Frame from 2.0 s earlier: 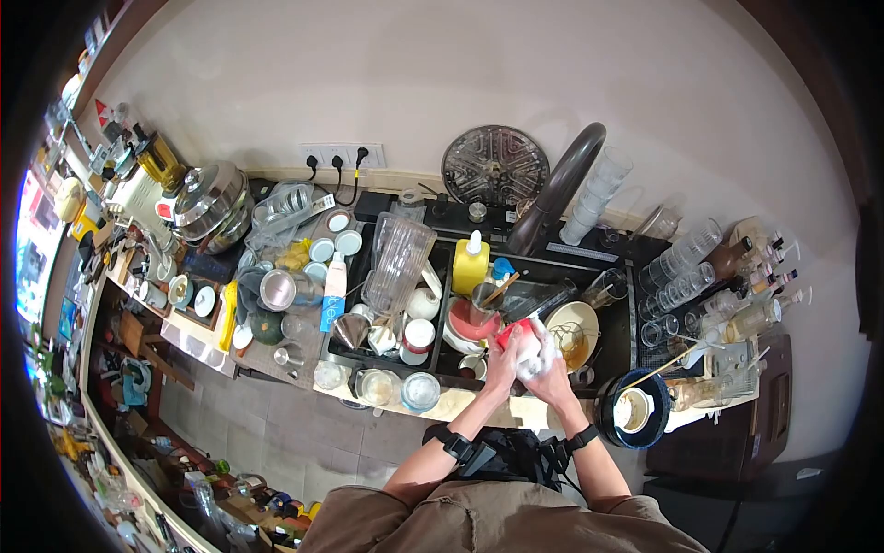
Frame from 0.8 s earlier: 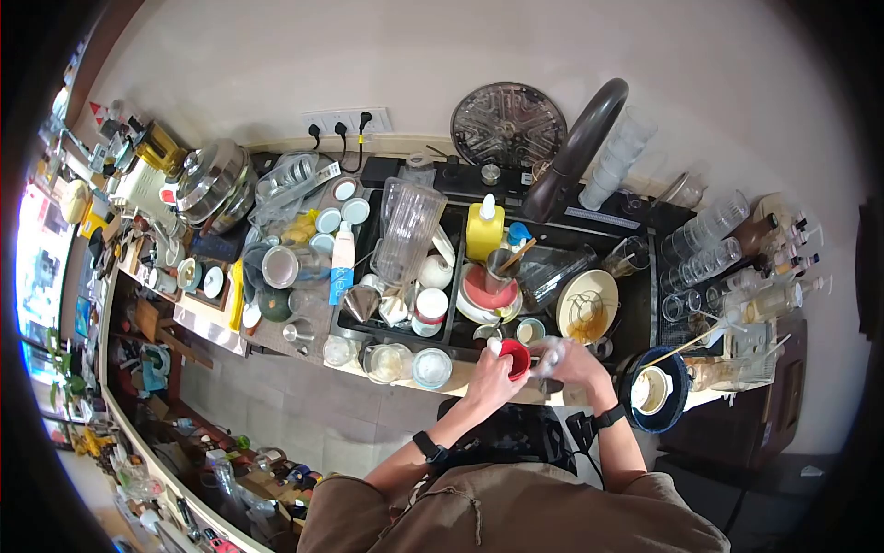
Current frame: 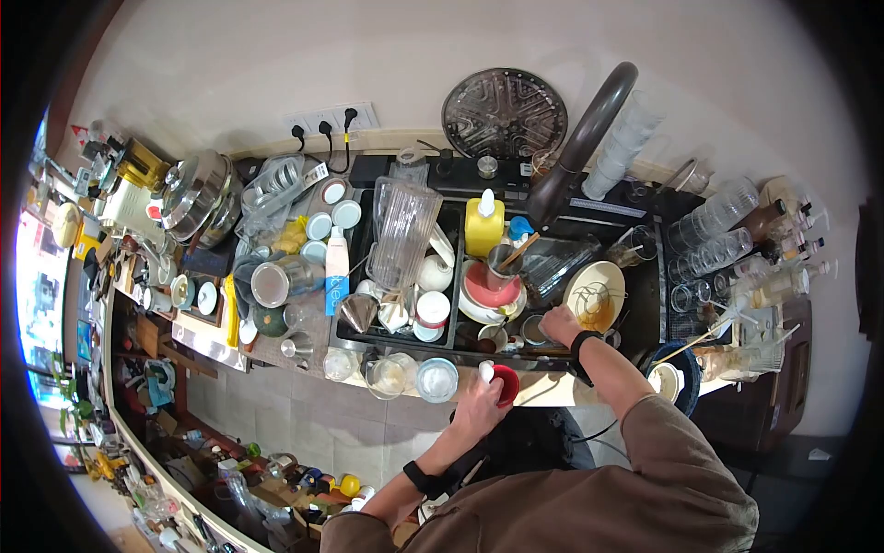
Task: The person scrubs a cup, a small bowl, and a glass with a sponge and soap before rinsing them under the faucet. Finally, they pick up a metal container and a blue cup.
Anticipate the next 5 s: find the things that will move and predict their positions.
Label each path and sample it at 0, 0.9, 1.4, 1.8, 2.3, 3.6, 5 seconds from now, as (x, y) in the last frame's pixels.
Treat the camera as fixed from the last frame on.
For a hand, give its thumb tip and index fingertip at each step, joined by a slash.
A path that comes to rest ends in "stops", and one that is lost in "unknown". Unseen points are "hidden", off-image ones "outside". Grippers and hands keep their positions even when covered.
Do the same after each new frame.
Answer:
red cup: (503, 384) (498, 386) (495, 385) (502, 385) (483, 380) stops
gray-brown scouring sponge: hidden (549, 327) (554, 322) (565, 320) (571, 340) hidden hidden
blue and white cup: (535, 329) (533, 331) (539, 319) (548, 311) (548, 328) (558, 332) (565, 341)
left hand: (508, 403)/(500, 383) (504, 401)/(496, 382) (501, 399)/(498, 379) (517, 398)/(504, 370) (548, 324)/(527, 300) (538, 310)/(538, 310) (545, 314)/(549, 320)
right hand: (550, 330)/(553, 330) (544, 326)/(539, 325) (553, 312)/(549, 316) (567, 305)/(558, 309) (566, 318)/(557, 320) (550, 324)/(552, 333) (550, 344)/(558, 346)

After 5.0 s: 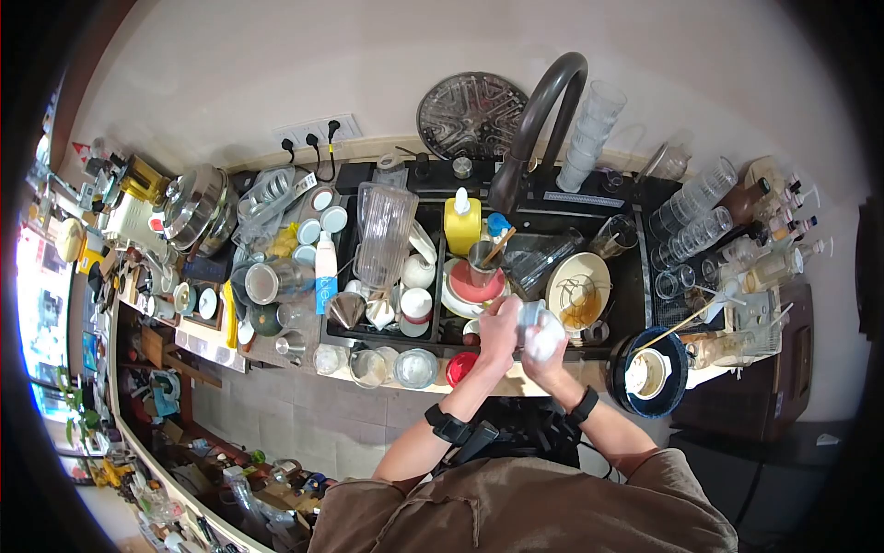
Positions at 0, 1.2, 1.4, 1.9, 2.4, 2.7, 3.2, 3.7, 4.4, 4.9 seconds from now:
blue and white cup: (530, 324) (531, 337) (529, 334) (537, 341) (530, 336) (534, 343) (531, 336) (535, 344) (530, 339) (525, 340)
left hand: (515, 301)/(520, 307) (540, 333)/(534, 318) (521, 311)/(528, 314) (544, 344)/(538, 324) (525, 316)/(523, 319) (538, 342)/(535, 329) (519, 311)/(529, 325) (539, 351)/(538, 336) (518, 318)/(523, 326) (520, 319)/(525, 322)
right hand: (521, 329)/(529, 331) (550, 303)/(539, 311) (534, 333)/(538, 334) (549, 303)/(536, 312) (530, 335)/(532, 337) (543, 310)/(534, 317) (528, 354)/(539, 354) (547, 312)/(541, 322) (512, 356)/(513, 350) (511, 351)/(519, 342)

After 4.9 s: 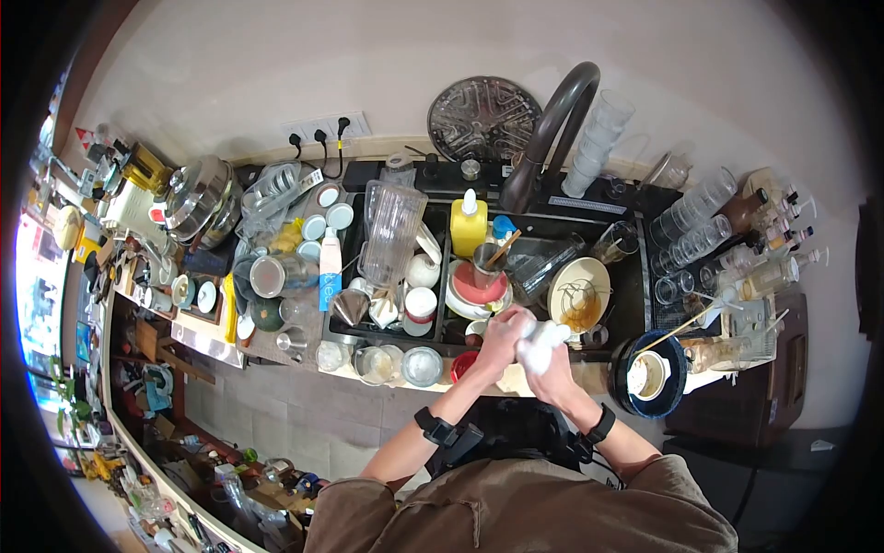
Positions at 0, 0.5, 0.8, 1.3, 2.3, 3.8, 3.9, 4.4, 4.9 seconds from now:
gray-brown scouring sponge: hidden (548, 358) (547, 361) (546, 365) hidden hidden hidden (543, 357) (568, 316)
blue and white cup: (532, 339) (535, 343) (531, 335) (534, 349) (535, 337) (529, 336) (521, 339) (522, 343) (501, 326)
left hand: (528, 318)/(531, 322) (531, 323)/(532, 316) (523, 314)/(531, 322) (530, 328)/(531, 324) (525, 316)/(530, 324) (518, 315)/(522, 318) (514, 316)/(522, 323) (517, 317)/(522, 310) (481, 302)/(500, 299)
right hand: (518, 349)/(526, 341) (548, 314)/(541, 324) (520, 363)/(521, 358) (545, 325)/(537, 333) (526, 369)/(521, 361) (516, 353)/(519, 344) (509, 368)/(512, 352) (536, 318)/(528, 323) (589, 315)/(582, 325)

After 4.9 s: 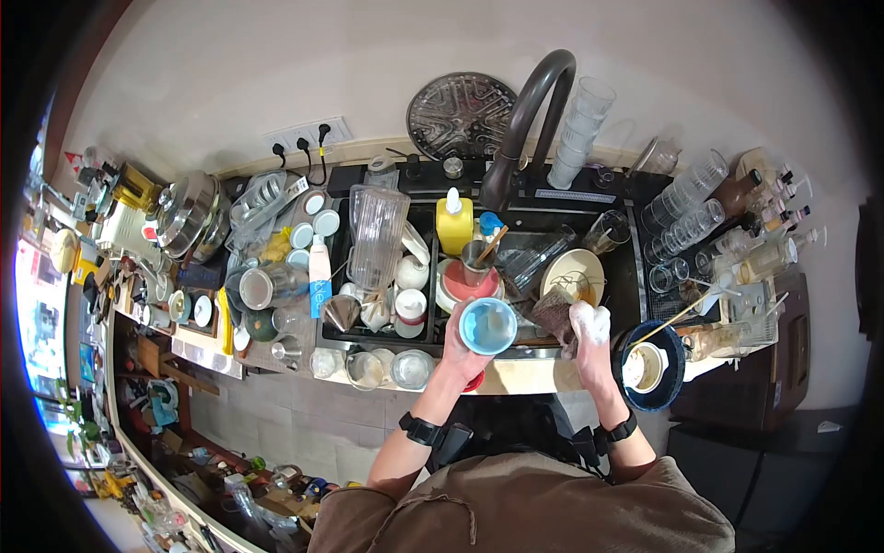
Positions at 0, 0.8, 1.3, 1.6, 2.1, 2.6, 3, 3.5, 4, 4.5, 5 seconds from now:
gray-brown scouring sponge: (555, 312) hidden hidden hidden hidden hidden hidden hidden hidden hidden (575, 297)
blue and white cup: (488, 326) (518, 332) (518, 325) (517, 325) (517, 338) (515, 333) (513, 357) (514, 347) stops
left hand: (466, 302)/(485, 299) (506, 315)/(509, 318) (507, 310)/(509, 309) (499, 310)/(509, 317) (520, 320)/(524, 320) (537, 349)/(532, 323) (520, 354)/(527, 337) (523, 349)/(529, 336) (529, 355)/(508, 323) (527, 347)/(512, 324) (528, 360)/(499, 314)
right hand: (576, 311)/(570, 321) (510, 341)/(513, 338) (530, 330)/(538, 324) (519, 329)/(524, 332) (525, 315)/(528, 319) (515, 327)/(516, 322) (514, 330)/(512, 314) (518, 312)/(526, 315) (509, 333)/(514, 324) (501, 337)/(503, 335) (608, 285)/(606, 293)

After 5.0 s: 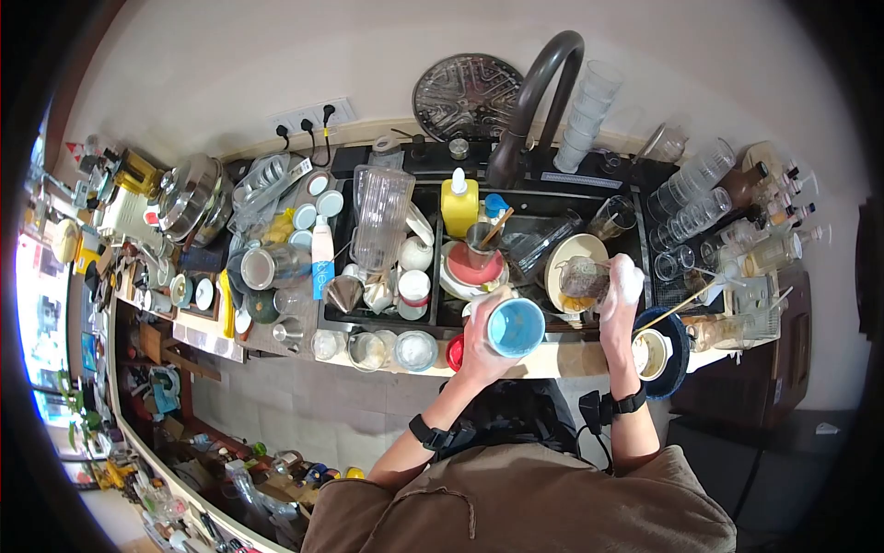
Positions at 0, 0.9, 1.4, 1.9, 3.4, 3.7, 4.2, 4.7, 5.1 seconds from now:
gray-brown scouring sponge: (581, 278) (537, 273) (546, 282) (541, 280) hidden hidden hidden hidden hidden
blue and white cup: (515, 328) (512, 299) (536, 296) (525, 307) (477, 343) (470, 343) stops
left hand: (533, 341)/(504, 294) (493, 291)/(509, 280) (520, 289)/(530, 293) (506, 289)/(518, 282) (480, 379)/(487, 353) (477, 380)/(482, 353) (478, 383)/(481, 356) stops
right hand: (615, 267)/(613, 275) (529, 313)/(540, 276) (554, 277)/(542, 278) (525, 314)/(535, 294) (533, 175)/(539, 159) (525, 167)/(525, 154) (517, 158)/(524, 157) (520, 155)/(527, 152) (521, 148)/(530, 147)

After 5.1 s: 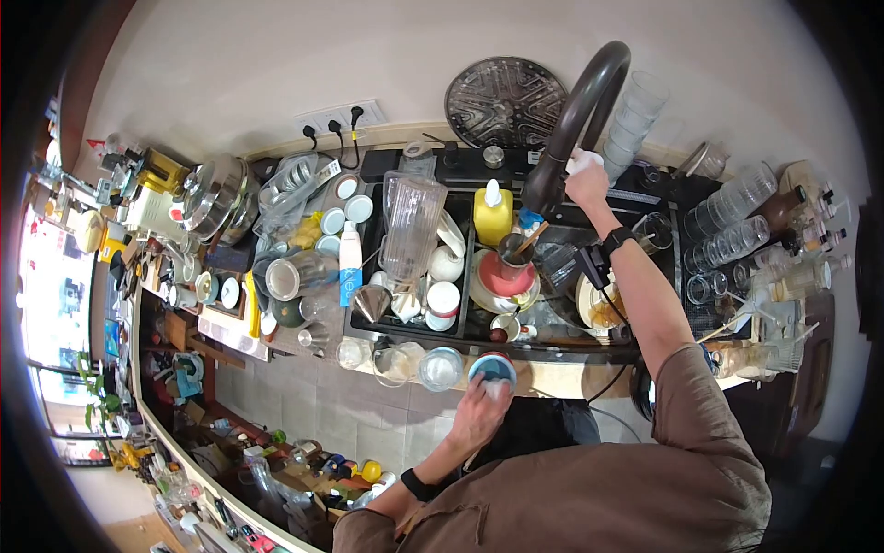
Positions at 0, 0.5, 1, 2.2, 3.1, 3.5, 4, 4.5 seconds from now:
gray-brown scouring sponge: hidden (569, 213) (578, 325) (602, 348) (587, 341) (584, 342) (583, 321) (592, 321)
blue and white cup: (492, 373) (498, 379) (507, 384) stops
small clear glass: hidden (575, 184) (577, 302) (587, 323) (568, 325) (564, 327) (547, 313) (576, 357)
left hand: (504, 403)/(506, 384) (523, 392)/(511, 376) (553, 357)/(541, 313) (585, 341)/(582, 300) (573, 325)/(562, 304) (569, 331)/(558, 303) (544, 334)/(529, 286) (566, 377)/(559, 346)
right hand: (559, 163)/(568, 160) (569, 197)/(580, 196) (580, 315)/(588, 310) (607, 325)/(601, 334) (599, 320)/(586, 314) (594, 333)/(585, 323) (603, 305)/(596, 309) (611, 305)/(597, 308)

